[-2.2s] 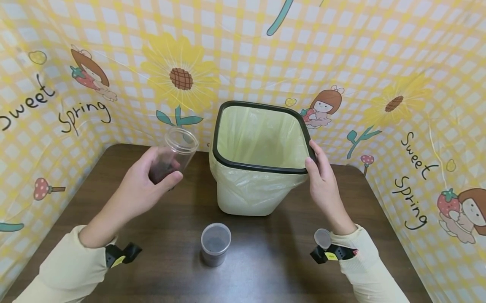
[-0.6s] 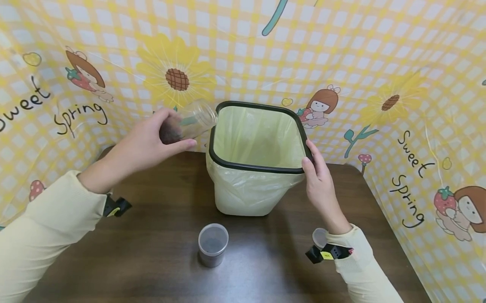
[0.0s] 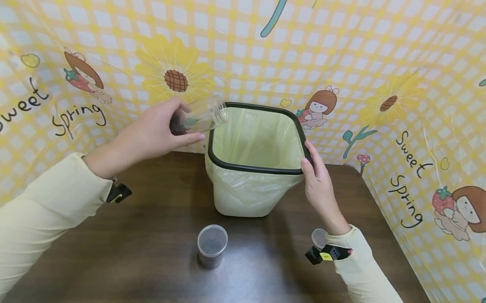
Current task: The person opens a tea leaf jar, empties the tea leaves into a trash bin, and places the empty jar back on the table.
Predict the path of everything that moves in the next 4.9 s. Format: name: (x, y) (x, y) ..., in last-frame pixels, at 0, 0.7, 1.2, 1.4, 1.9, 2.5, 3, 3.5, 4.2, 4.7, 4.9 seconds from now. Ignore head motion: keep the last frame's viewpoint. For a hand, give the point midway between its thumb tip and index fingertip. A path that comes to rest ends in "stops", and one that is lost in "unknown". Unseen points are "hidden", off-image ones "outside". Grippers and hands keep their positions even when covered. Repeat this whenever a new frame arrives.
clear open plastic jar: (198, 117) (204, 113) (205, 112) (206, 112) (208, 112) (209, 114) (212, 114) (213, 115) stops
left hand: (189, 127) (192, 119) (191, 114) (191, 113) (192, 113) (193, 113) (199, 111) (202, 111) (203, 109) (203, 105) (204, 105)

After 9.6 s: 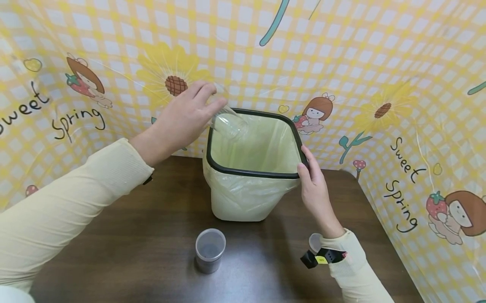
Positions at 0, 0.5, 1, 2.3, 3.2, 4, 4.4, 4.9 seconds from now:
clear open plastic jar: (222, 117) (223, 118) (213, 116) (191, 119) (181, 136) (164, 171) (159, 189) (160, 210)
left hand: (207, 105) (208, 110) (201, 112) (184, 128) (181, 141) (167, 177) (165, 196) (166, 214)

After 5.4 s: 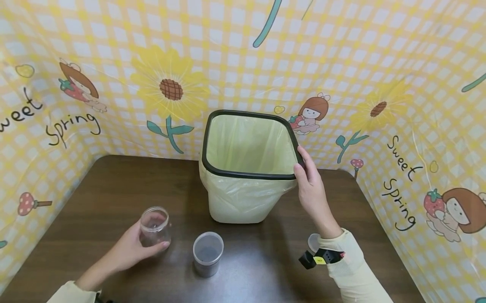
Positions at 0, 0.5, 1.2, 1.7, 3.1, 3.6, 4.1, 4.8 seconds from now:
clear open plastic jar: (155, 228) (156, 239) (158, 243) stops
left hand: (162, 231) (162, 241) (162, 245) stops

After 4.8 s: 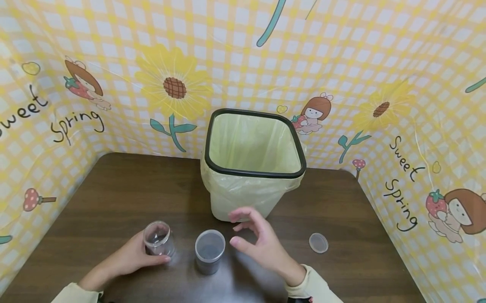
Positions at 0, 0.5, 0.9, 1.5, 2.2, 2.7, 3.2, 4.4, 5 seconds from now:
lidded tea leaf jar: (210, 252) (210, 252) (210, 252) (210, 253) (214, 251) (218, 243) (222, 238) (221, 236) (226, 234)
left hand: (164, 243) (164, 240) (160, 239) (139, 232) (138, 222) (150, 221) (173, 227) (209, 234) (214, 231)
right hand: (223, 225) (204, 242) (199, 245) (197, 248) (204, 243) (211, 234) (216, 229) (215, 226) (218, 225)

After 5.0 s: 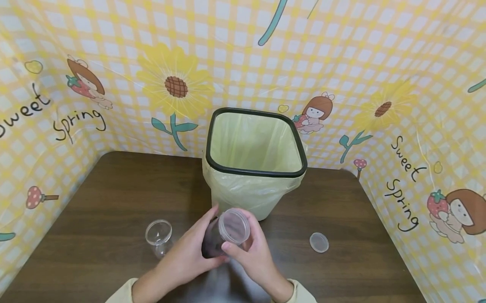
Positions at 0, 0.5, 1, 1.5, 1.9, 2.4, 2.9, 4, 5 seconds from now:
right hand: (219, 224) (224, 222) (229, 215) (225, 216) stops

